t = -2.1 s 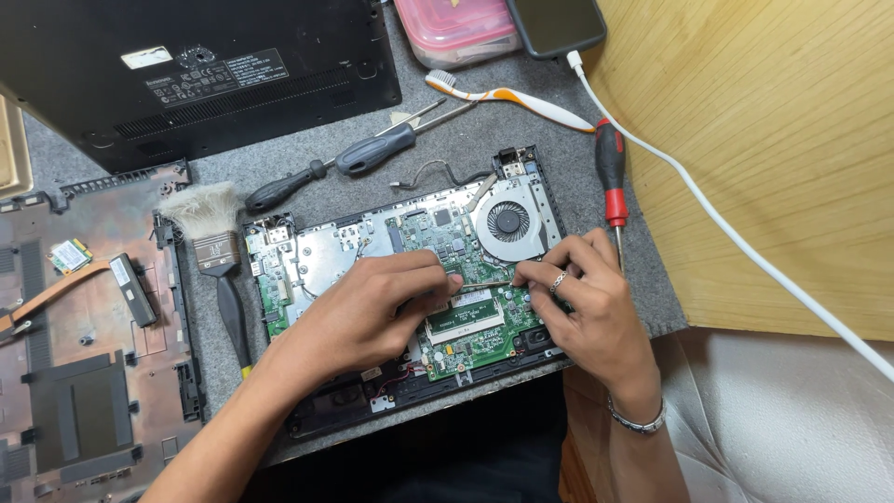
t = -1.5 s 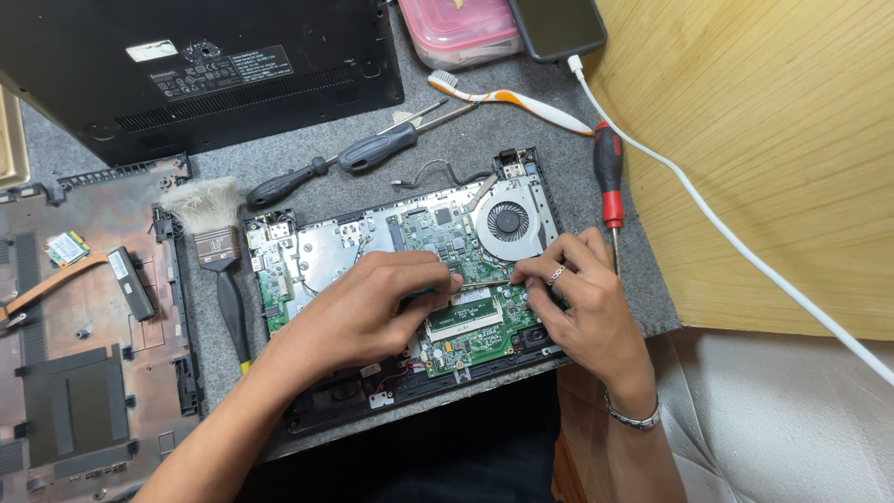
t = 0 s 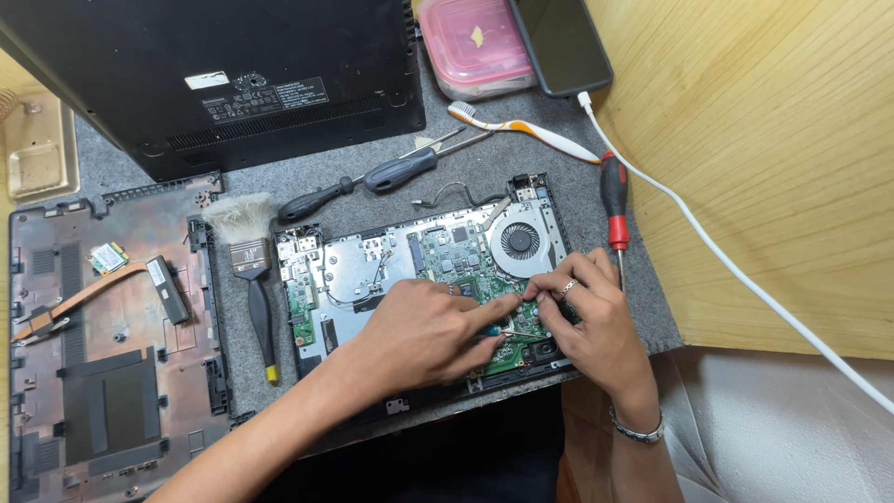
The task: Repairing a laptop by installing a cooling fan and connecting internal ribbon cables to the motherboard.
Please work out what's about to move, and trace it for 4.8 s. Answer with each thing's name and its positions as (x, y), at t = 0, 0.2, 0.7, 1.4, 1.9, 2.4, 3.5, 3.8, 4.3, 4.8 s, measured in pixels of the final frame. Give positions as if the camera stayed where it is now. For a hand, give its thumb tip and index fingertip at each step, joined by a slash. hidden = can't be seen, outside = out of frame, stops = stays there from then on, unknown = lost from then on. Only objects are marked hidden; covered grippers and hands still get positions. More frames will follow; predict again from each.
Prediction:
small teal-handled screwdriver: (501, 333) (499, 327) (499, 326) (501, 322) (506, 315) (503, 322) (502, 341) (497, 346) (496, 348) (506, 346)
left hand: (493, 338)/(517, 295) (494, 330)/(518, 289) (495, 331)/(513, 289) (493, 331)/(511, 289) (500, 330)/(517, 285) (494, 340)/(516, 290) (455, 345)/(495, 296) (483, 339)/(495, 315) (481, 340)/(495, 321) (494, 351)/(518, 303)
right hand: (540, 291)/(526, 297) (540, 291)/(526, 297) (541, 290)/(526, 296) (542, 288)/(528, 294) (539, 289)/(526, 293) (543, 288)/(531, 297) (515, 310)/(516, 285) (513, 309)/(516, 302) (512, 284)/(514, 286) (523, 283)/(530, 283)

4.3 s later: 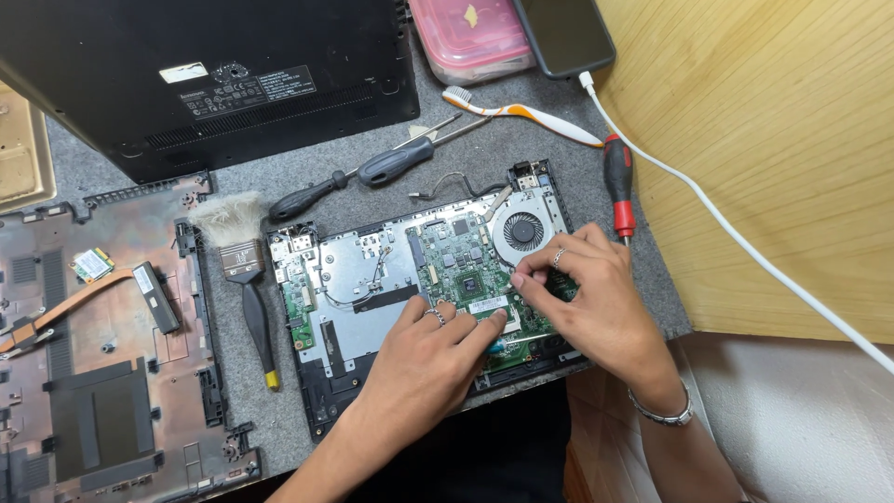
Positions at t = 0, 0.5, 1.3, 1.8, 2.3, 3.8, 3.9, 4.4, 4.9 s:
small teal-handled screwdriver: (500, 344) (510, 341) (514, 333) (511, 330) (512, 328) (510, 324) stops
left hand: (484, 336)/(498, 316) (498, 347)/(521, 296) (506, 337)/(518, 287) (500, 336)/(518, 284) (499, 334)/(518, 288) stops
right hand: (514, 277)/(517, 279) (526, 276)/(533, 275) (525, 282)/(523, 276) (539, 288)/(537, 277) (538, 293)/(531, 276) (531, 282)/(517, 274) (531, 281)/(517, 273) (540, 282)/(529, 278) (539, 281)/(529, 279)

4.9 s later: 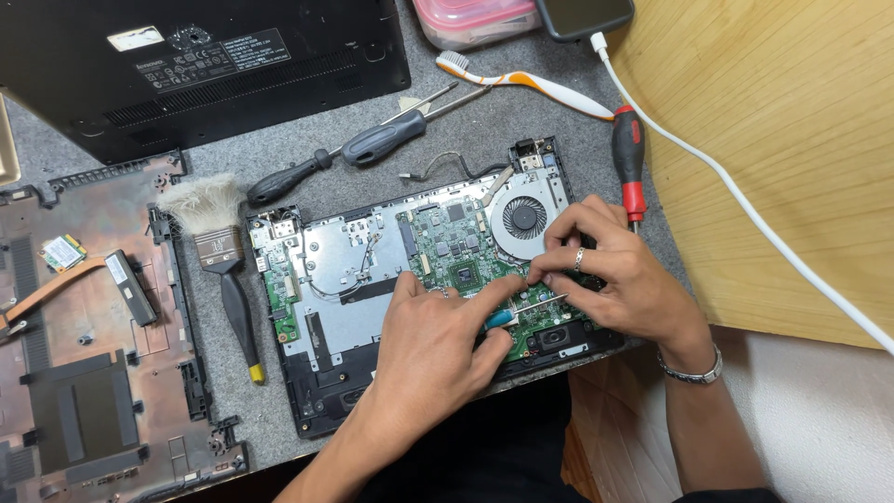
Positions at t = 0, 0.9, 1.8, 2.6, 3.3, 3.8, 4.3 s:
small teal-handled screwdriver: (508, 316) (507, 314) (507, 314) (478, 367) (468, 378) (464, 390) (465, 393)
left hand: (494, 323)/(517, 279) (490, 322)/(517, 280) (490, 321)/(516, 281) (442, 373)/(461, 358) (439, 386)/(451, 370) (437, 391)/(449, 377) (444, 393)/(454, 377)
right hand: (539, 273)/(528, 271) (542, 276)/(528, 276) (540, 276)/(528, 274) (538, 272)/(525, 277) (526, 290)/(497, 271) (512, 299)/(506, 279) (508, 298)/(488, 261)

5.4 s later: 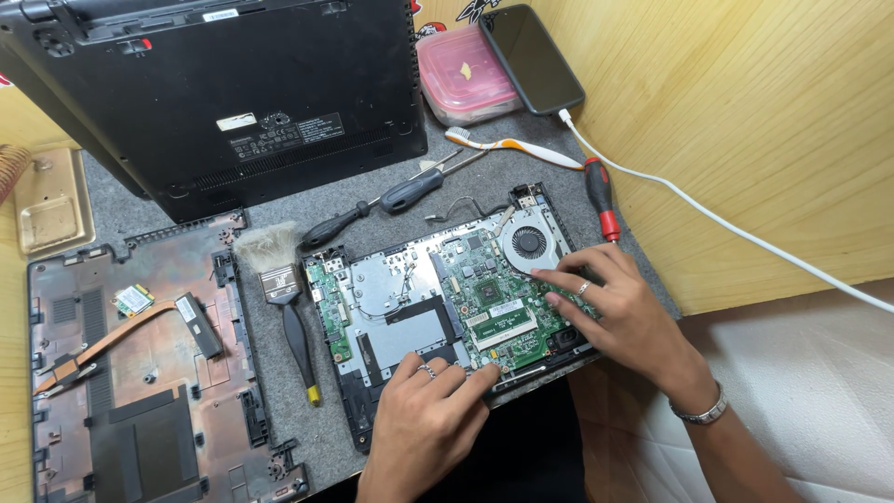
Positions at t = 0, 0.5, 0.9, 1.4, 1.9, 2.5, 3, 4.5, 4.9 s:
small teal-handled screwdriver: (506, 381) (505, 386) (504, 377) (506, 367) (508, 365) (507, 367) (505, 368) (504, 367) (484, 368)
gray display cable with connector: (462, 200) (462, 200) (461, 217) (511, 226) (505, 241) (503, 238) (502, 235) (499, 240) (495, 244)
left hand: (484, 386)/(492, 372) (488, 387)/(491, 374) (480, 385)/(491, 366) (487, 378)/(492, 354) (488, 372)/(493, 353) (487, 376)/(493, 352) (486, 375)/(492, 355) (487, 370)/(490, 355) (478, 372)/(491, 344)
right hand: (550, 298)/(533, 270) (524, 248)/(521, 231) (452, 218)/(459, 213) (505, 242)/(494, 232) (509, 257)/(495, 239) (504, 236)/(519, 231) (506, 242)/(520, 239) (498, 243)/(510, 238) (495, 245)/(506, 242)

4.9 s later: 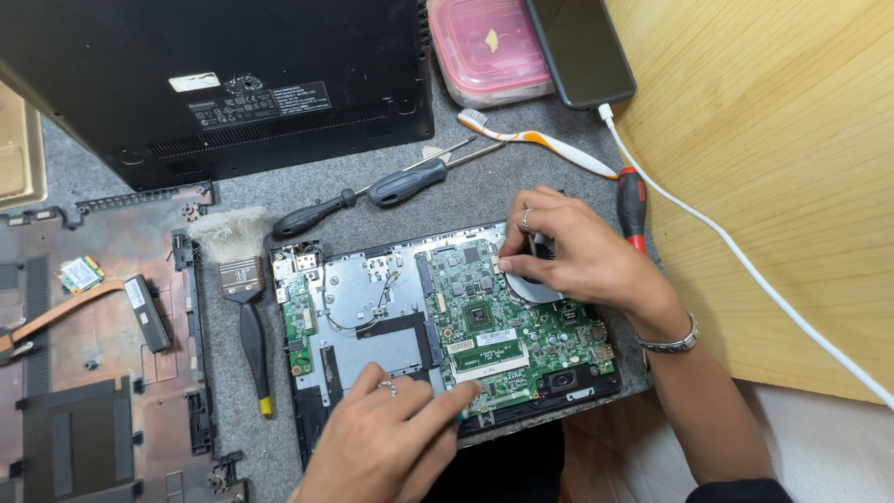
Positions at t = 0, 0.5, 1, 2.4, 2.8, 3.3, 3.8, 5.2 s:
small teal-handled screwdriver: (460, 416) (453, 285) (437, 273) (436, 277) (435, 277) (454, 279) (452, 279) (466, 288)
left hand: (453, 420)/(472, 388) (451, 297)/(453, 279) (428, 282)/(435, 273) (430, 284)/(434, 278) (430, 284)/(437, 280) (439, 290)/(446, 286) (440, 290)/(445, 287) (451, 296)/(455, 295)

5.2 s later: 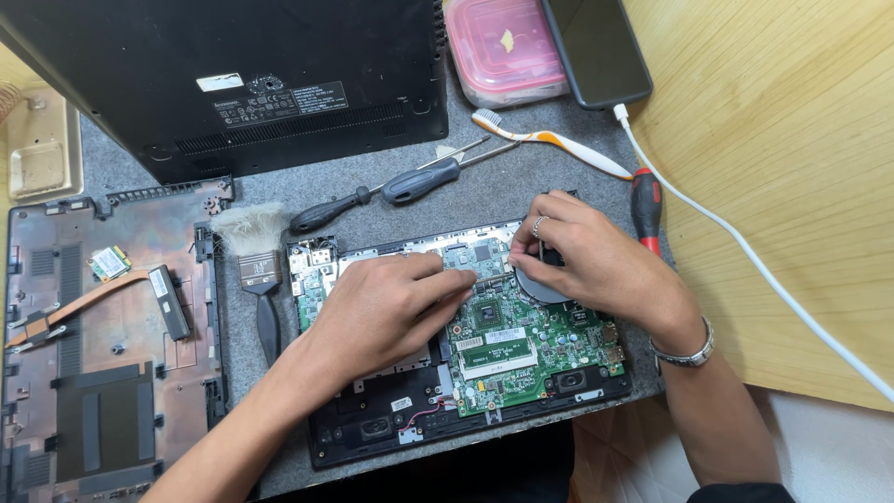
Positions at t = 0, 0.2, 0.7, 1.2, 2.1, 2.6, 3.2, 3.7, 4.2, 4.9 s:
small teal-handled screwdriver: (475, 284) (479, 282) (487, 286) (484, 283) (476, 292) (489, 289) (470, 290) (468, 292) (464, 294) (461, 297)
left hand: (460, 291)/(464, 290) (465, 290)/(471, 287) (469, 300)/(483, 290) (467, 299)/(474, 295) (460, 311)/(467, 305) (481, 306)/(487, 294) (459, 310)/(457, 300) (457, 308)/(452, 313) stops
right hand: (514, 261)/(526, 256) (513, 262)/(524, 260) (513, 258)/(521, 262) (513, 258)/(510, 251) (515, 260)/(522, 257) (515, 264)/(536, 265) (513, 258)/(507, 253) (513, 258)/(516, 256) (512, 267)/(518, 263) (515, 269)/(511, 267)

